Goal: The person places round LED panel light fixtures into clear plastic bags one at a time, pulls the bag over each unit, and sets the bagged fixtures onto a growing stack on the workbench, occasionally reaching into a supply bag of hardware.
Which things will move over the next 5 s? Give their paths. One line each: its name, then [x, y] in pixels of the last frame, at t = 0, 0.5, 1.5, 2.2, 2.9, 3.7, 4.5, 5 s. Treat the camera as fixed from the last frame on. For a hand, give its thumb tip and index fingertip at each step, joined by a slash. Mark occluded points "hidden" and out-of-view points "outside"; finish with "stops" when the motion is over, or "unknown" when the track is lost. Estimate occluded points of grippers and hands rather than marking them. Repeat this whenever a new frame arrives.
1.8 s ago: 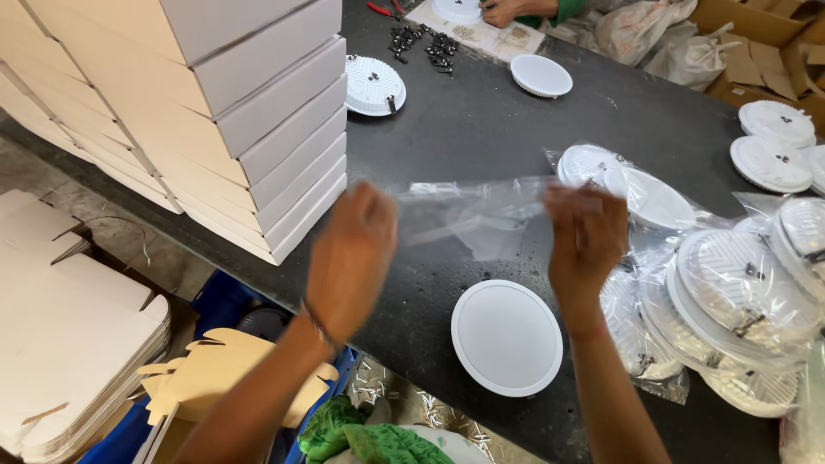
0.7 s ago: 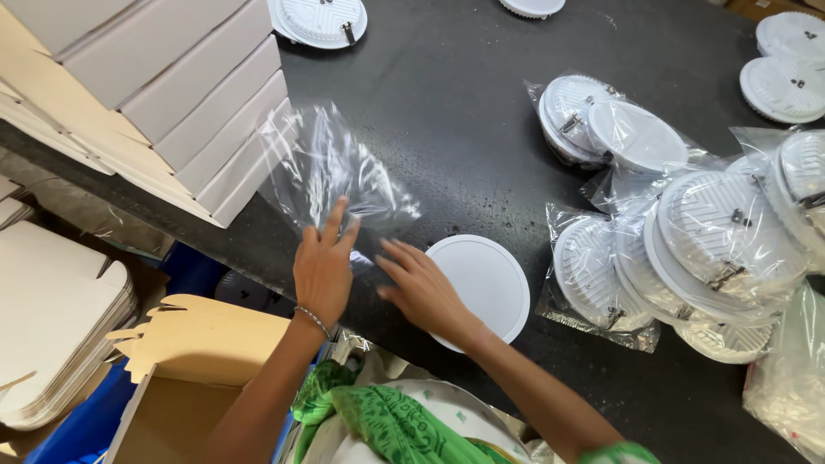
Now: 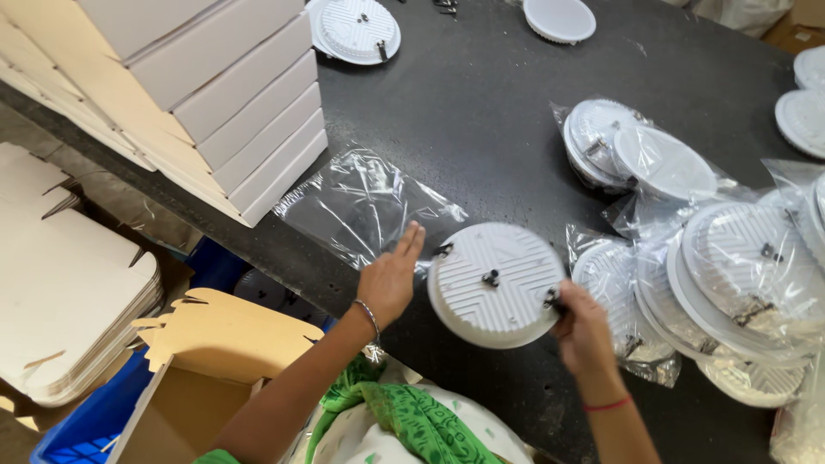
clear plastic bag: [365, 206] [342, 220] [391, 230] [400, 219] [433, 312] [442, 321] [433, 323] [448, 325]
round white LED panel light: [496, 284] [409, 265] [396, 229] [393, 217] [434, 327] [439, 330] [433, 333] [447, 332]
left hand: [400, 269]/[418, 228] [392, 281]/[408, 236] [423, 318]/[455, 274] [417, 254]/[415, 252] [430, 276]/[421, 247] [484, 329]/[460, 282] [423, 288]/[433, 284] [432, 291]/[436, 261]
right hand: [565, 282]/[550, 278] [465, 272]/[452, 266] [442, 247]/[440, 237] [523, 232]/[568, 205] [463, 278]/[448, 274] [450, 290]/[447, 279] [444, 285]/[441, 277] [448, 291]/[438, 281]

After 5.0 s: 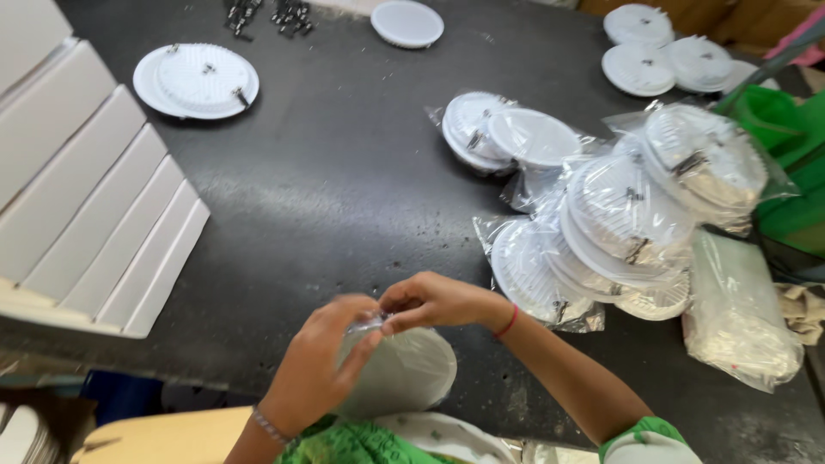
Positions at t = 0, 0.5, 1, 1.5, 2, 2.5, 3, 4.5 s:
clear plastic bag: [397, 363] [490, 114] [530, 126] [518, 128] stops
round white LED panel light: [400, 370] [491, 116] [530, 129] [518, 128] stops
round white LED panel light: [206, 77] [206, 77] [206, 77] [206, 77] [201, 65] [223, 85] [355, 285] [427, 208]
round white LED panel light: [181, 85] [181, 85] [184, 81] [187, 77] [189, 74] [211, 97] [318, 290] [375, 319]
left hand: [371, 336]/[366, 303] [282, 344]/[266, 314] [243, 326]/[233, 309] [255, 324]/[253, 317] [272, 328]/[273, 323] [267, 327]/[269, 322] [278, 300]/[273, 281] [488, 376]/[474, 340]
right hand: [388, 326]/[376, 317] [495, 147]/[499, 120] [491, 167]/[505, 155] [368, 137]/[380, 130] [212, 84]/[238, 100] [240, 100]/[250, 106] [395, 297]/[403, 286] [682, 416]/[680, 405]

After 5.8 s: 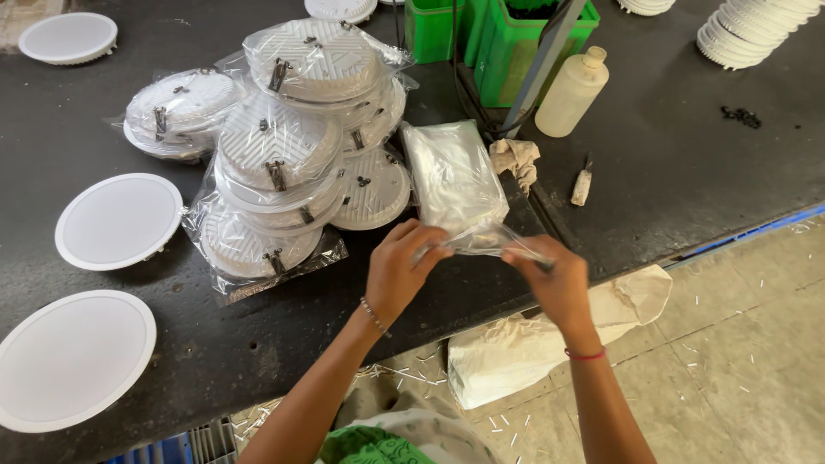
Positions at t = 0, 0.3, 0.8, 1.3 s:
clear plastic bag: [480, 242] [441, 258] [297, 335] [114, 364]
left hand: [449, 255]/[444, 236] [398, 269]/[398, 260] [238, 340]/[235, 330] outside/[9, 385]
right hand: [503, 258]/[509, 242] [479, 252]/[482, 240] [351, 269]/[341, 262] [165, 269]/[173, 272]

